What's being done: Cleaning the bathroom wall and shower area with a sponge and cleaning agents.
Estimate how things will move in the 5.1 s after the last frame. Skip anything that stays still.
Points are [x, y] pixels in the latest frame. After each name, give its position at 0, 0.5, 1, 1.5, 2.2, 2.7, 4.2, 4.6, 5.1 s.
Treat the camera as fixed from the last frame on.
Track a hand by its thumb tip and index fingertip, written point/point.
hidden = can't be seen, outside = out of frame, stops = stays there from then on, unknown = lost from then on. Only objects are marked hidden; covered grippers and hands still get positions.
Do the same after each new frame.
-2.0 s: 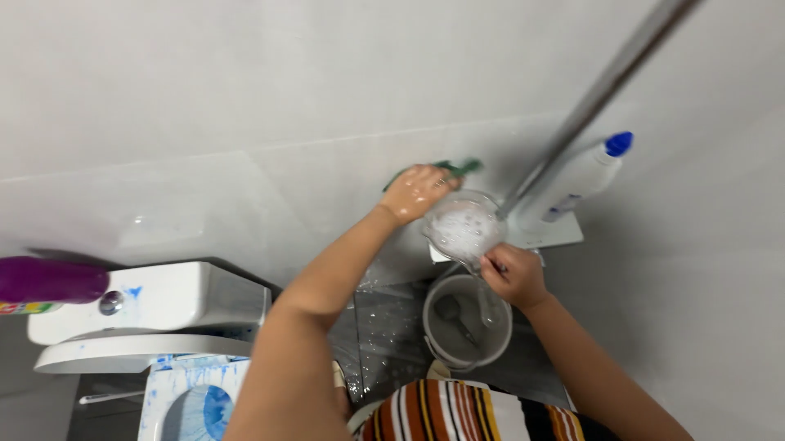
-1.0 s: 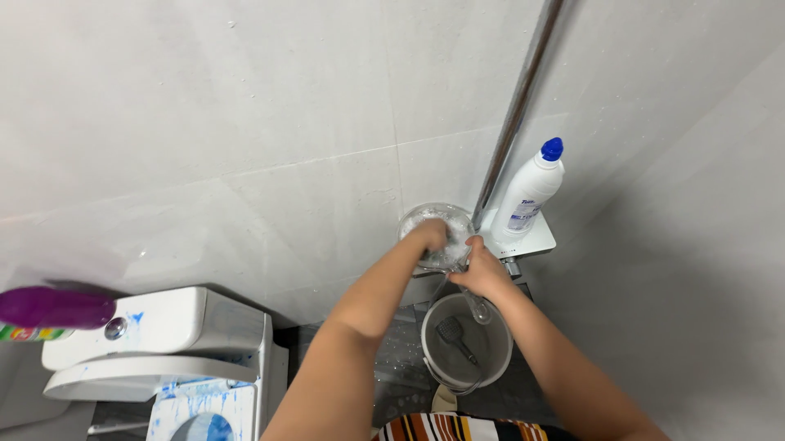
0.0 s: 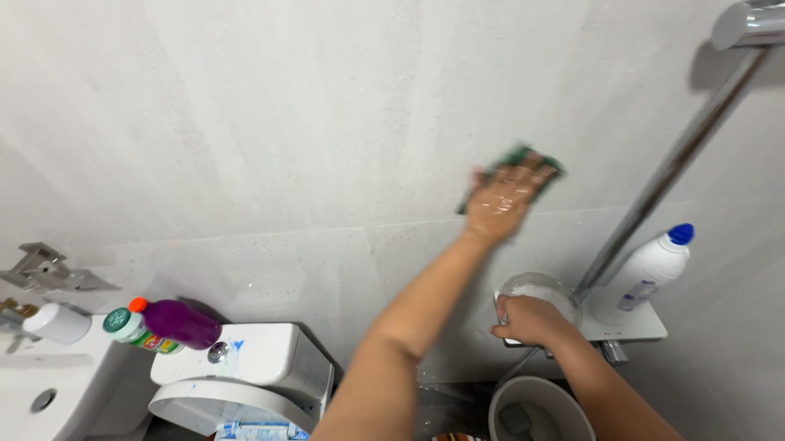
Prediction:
green scouring pad: [513, 174] [303, 183] [164, 131] [75, 190] outside outside [546, 246] [572, 177] [547, 173]
left hand: [524, 195]/[545, 167] [349, 191]/[314, 165] [216, 133]/[163, 102] [113, 174]/[58, 172] outside outside [534, 263]/[562, 260] [567, 206]/[600, 186] [550, 195]/[581, 177]
right hand: [498, 335]/[506, 317] [388, 255]/[393, 245] [274, 231]/[268, 222] [235, 191]/[203, 161] [325, 134]/[329, 135] [562, 184]/[567, 174] [691, 298]/[690, 291] [614, 303]/[666, 290] [578, 299]/[645, 291]

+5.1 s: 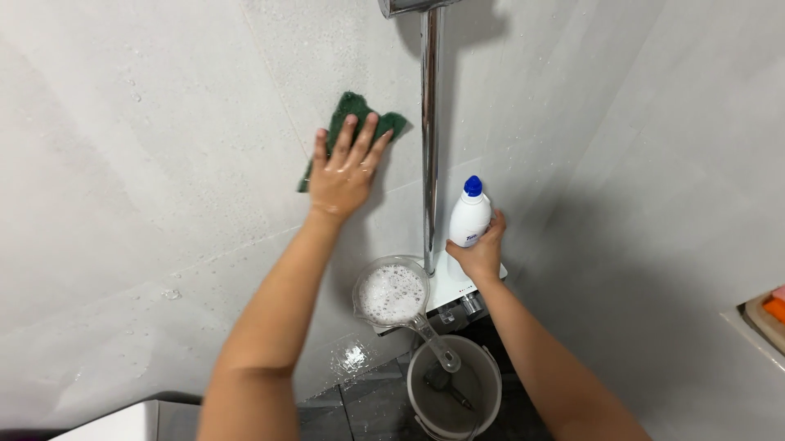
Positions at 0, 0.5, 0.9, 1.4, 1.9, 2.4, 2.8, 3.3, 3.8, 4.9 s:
green scouring pad: [352, 132] [334, 151] [350, 227] [249, 378] outside outside outside [193, 437] [318, 367] hidden
clear plastic water dipper: [392, 292] [392, 292] [392, 292] [392, 292] [392, 292] [392, 292] [392, 292] [392, 292] [392, 292] [384, 236]
white cleaner bottle with blue cap: [470, 217] [465, 221] [465, 231] [294, 349] [125, 439] [55, 425] [50, 393] [56, 353] stops
left hand: [368, 155]/[385, 126] [349, 173]/[369, 152] [359, 243]/[377, 232] [242, 380]/[238, 360] outside outside outside [170, 425]/[187, 413] [309, 345]/[322, 342] [391, 252]/[394, 245]
right hand: [449, 241]/[500, 210] [455, 260]/[494, 225] [455, 257]/[481, 235] [341, 306]/[362, 265] [186, 409]/[208, 365] [117, 413]/[125, 371] [124, 398]/[118, 356] [220, 359]/[230, 325] [357, 312]/[366, 297] [428, 256]/[426, 238]

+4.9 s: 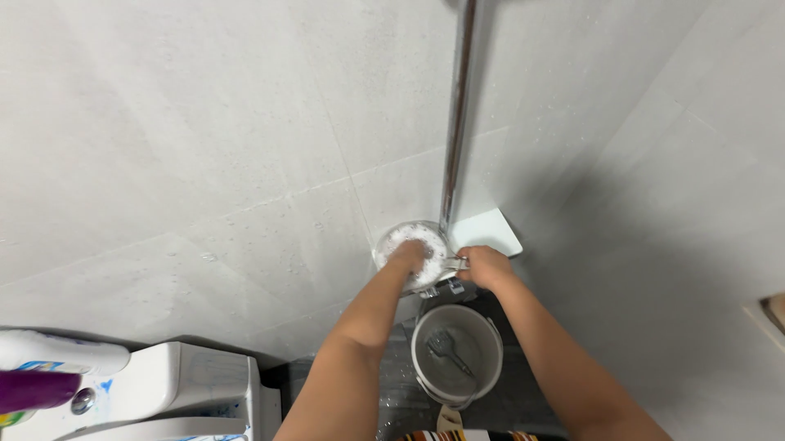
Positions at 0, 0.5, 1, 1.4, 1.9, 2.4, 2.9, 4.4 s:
green scouring pad: hidden [252, 176] outside outside outside outside hidden hidden
clear plastic water dipper: [411, 255] [438, 260] hidden hidden hidden hidden hidden hidden
left hand: [414, 264]/[417, 256] [215, 168]/[218, 149] unknown
right hand: [458, 280]/[457, 259] [424, 226]/[434, 202] [381, 225]/[390, 192] [484, 65]/[501, 7] [484, 29]/outside outside unknown

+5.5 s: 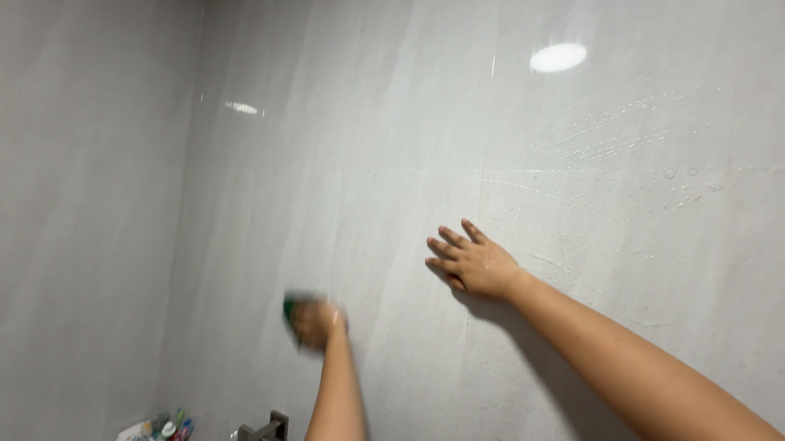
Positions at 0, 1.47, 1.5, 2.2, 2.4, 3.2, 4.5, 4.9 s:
green scouring pad: [302, 316] outside outside outside [758, 218] outside outside outside
left hand: [315, 294]/[292, 294] outside outside outside outside outside outside outside
right hand: [445, 277]/[429, 257] outside outside outside outside outside unknown

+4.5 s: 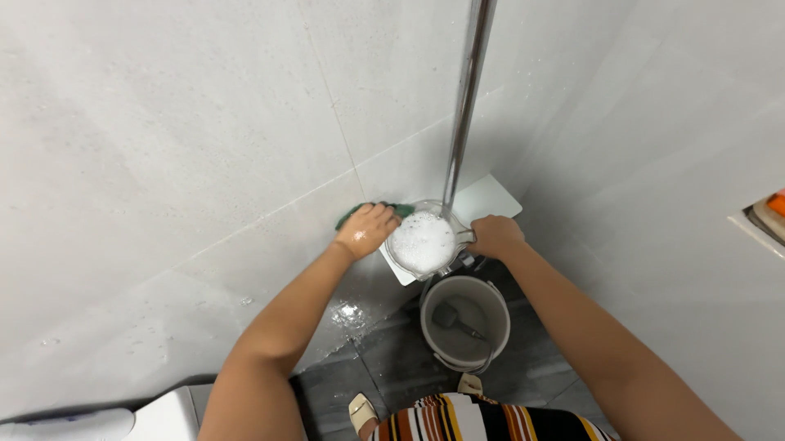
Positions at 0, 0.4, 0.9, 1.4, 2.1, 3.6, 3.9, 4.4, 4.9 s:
green scouring pad: [375, 213] [398, 175] [443, 98] [436, 34] [450, 153] [406, 175] [385, 241] [412, 269] [487, 187]
clear plastic water dipper: [423, 240] [430, 236] [468, 258] [468, 258] [468, 258] [492, 222] [532, 202] [520, 180] [517, 174]
left hand: [386, 230]/[397, 220] [425, 250]/[431, 227] [455, 109]/[435, 83] [446, 12]/[421, 17] [453, 134]/[438, 142] [404, 160]/[393, 155] [371, 229]/[366, 223] [397, 258]/[393, 251] [477, 195]/[480, 181]
right hand: [472, 250]/[480, 241] [459, 261]/[473, 249] [464, 244]/[472, 220] [475, 230]/[482, 212] [453, 222]/[455, 206] [489, 244]/[488, 233] [520, 228]/[522, 219] [509, 219]/[513, 213] [515, 221]/[518, 216]

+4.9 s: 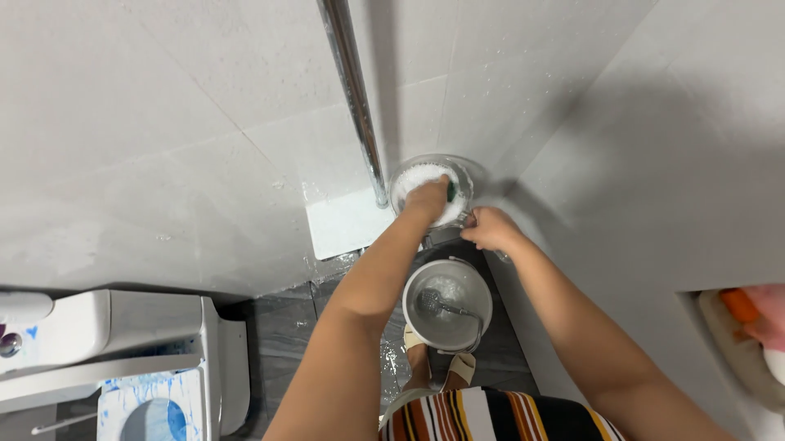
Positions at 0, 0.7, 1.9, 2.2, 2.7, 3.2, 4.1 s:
green scouring pad: [450, 191] [335, 156] outside outside outside outside outside
clear plastic water dipper: [432, 192] [429, 196] outside stops
left hand: [436, 197]/[446, 183] [313, 144]/[322, 137] outside outside outside outside outside
right hand: [463, 235]/[470, 230] [453, 232]/[470, 212] [371, 143]/[386, 97] [386, 130]/[403, 88] [402, 93]/[430, 50] outside outside

